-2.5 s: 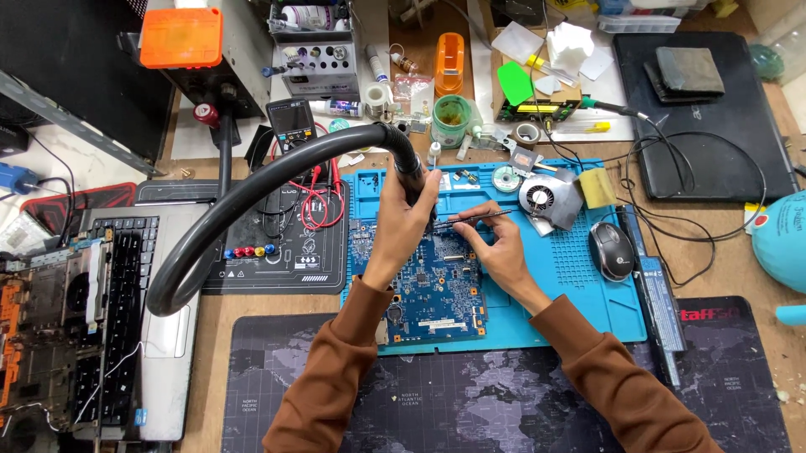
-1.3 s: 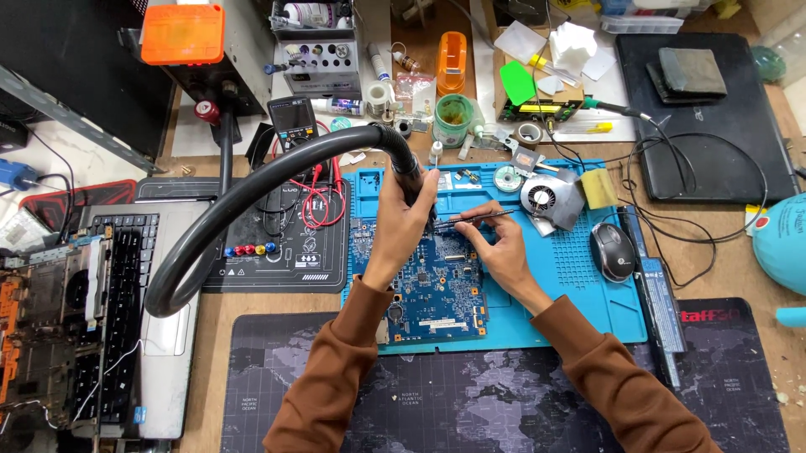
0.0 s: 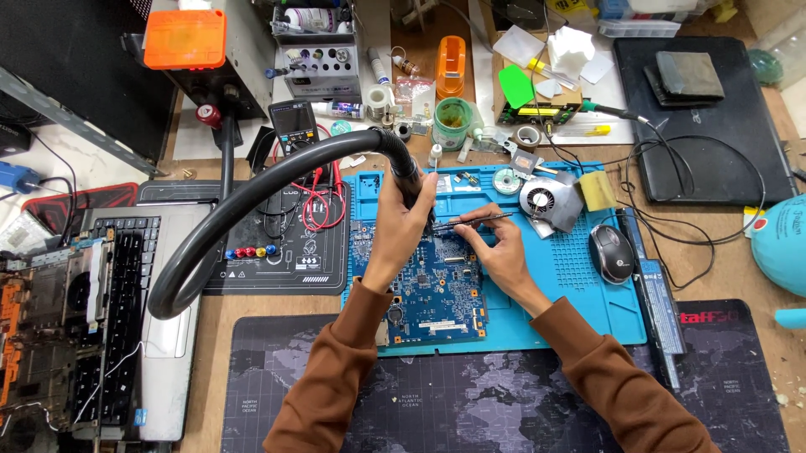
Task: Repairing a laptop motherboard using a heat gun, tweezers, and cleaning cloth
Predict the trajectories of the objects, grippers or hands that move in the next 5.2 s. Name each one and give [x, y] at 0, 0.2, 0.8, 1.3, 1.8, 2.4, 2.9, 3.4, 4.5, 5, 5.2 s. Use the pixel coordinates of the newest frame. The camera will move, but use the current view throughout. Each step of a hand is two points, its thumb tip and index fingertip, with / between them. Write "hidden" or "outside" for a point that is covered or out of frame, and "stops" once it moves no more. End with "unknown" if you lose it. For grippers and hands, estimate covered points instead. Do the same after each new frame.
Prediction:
right hand: [457, 226]/[459, 218] [456, 227]/[458, 218] [455, 226]/[457, 218] [456, 226]/[457, 218] [455, 226]/[457, 219] [456, 227]/[458, 219] [457, 226]/[458, 219] [456, 227]/[458, 218] [456, 225]/[458, 218] [469, 214]/[473, 212] [471, 214]/[474, 211]

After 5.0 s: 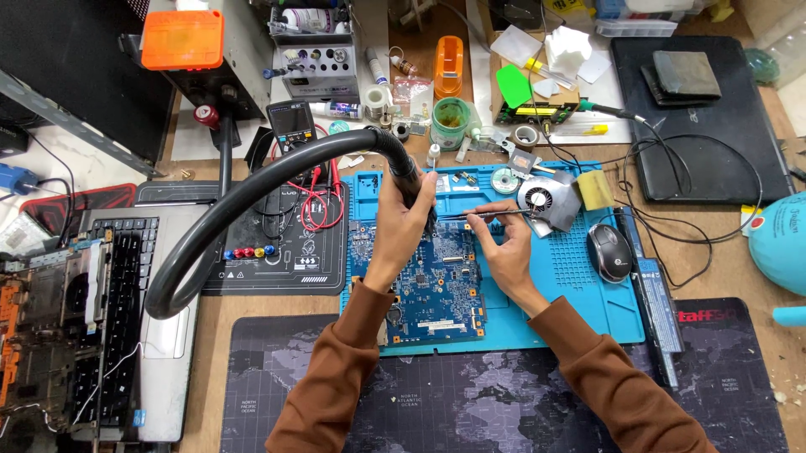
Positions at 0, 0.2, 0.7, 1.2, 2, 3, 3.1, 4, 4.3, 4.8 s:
right hand: [468, 214]/[472, 212] [470, 214]/[473, 211] [470, 212]/[471, 209] [472, 215]/[471, 208] [470, 215]/[470, 207] [455, 225]/[456, 217] stops

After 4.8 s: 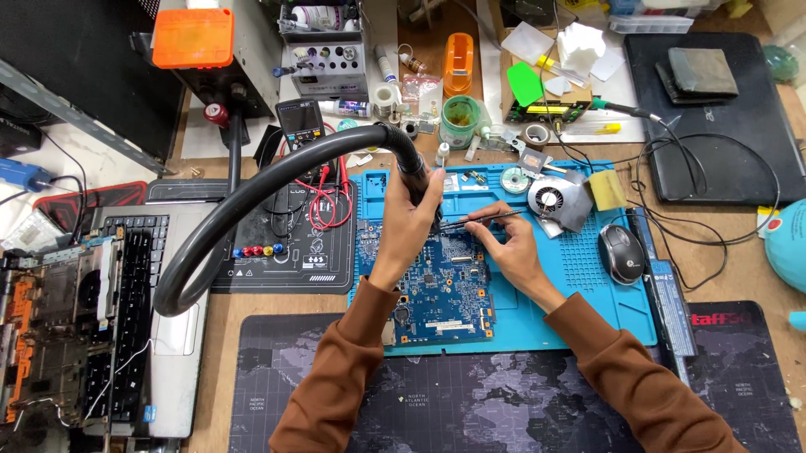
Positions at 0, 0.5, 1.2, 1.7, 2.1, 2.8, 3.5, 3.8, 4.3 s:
black heat gun with hose: [414, 170] [412, 174] [405, 173] [354, 181] [326, 179] [351, 192] [403, 179] [414, 174] [404, 178]
thin metal tweezers: [481, 218] [482, 218] [483, 218] [483, 206] [487, 181] [488, 194] [486, 214] stops
left hand: [441, 175]/[437, 177] [437, 179]/[433, 182] [435, 173]/[428, 176] [386, 170]/[376, 168] [350, 164]/[338, 168] [376, 174]/[362, 177] [431, 173]/[420, 173] [443, 172]/[435, 177] [431, 175]/[425, 178]
right hand: [467, 225]/[466, 217] [466, 226]/[465, 217] [467, 223]/[468, 215] [468, 209]/[466, 204] [466, 192]/[468, 186] [472, 197]/[471, 190] [471, 218]/[472, 211] stops

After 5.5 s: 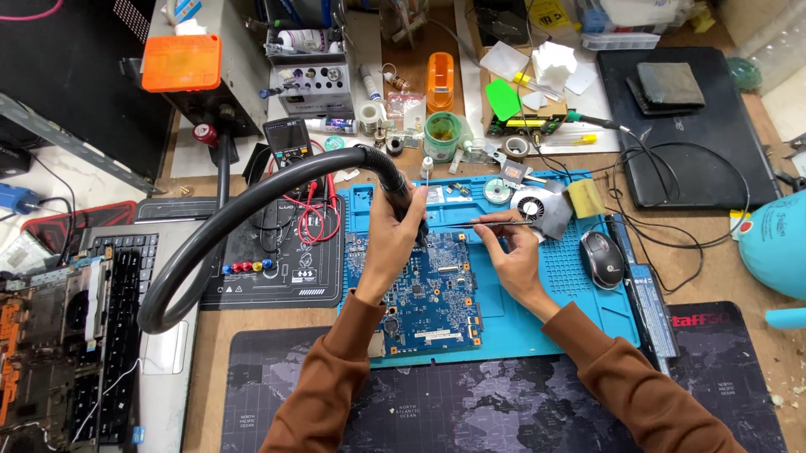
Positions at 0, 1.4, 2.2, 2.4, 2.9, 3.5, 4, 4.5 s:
thin metal tweezers: [491, 224] [491, 224] [491, 224] [491, 224] [490, 224] [465, 226] stops
right hand: [476, 224]/[476, 219] [478, 224]/[478, 219] [479, 225]/[479, 219] [478, 224]/[478, 220] [477, 223]/[477, 218] [452, 233]/[454, 222] [446, 236]/[449, 226] [445, 236]/[447, 228]

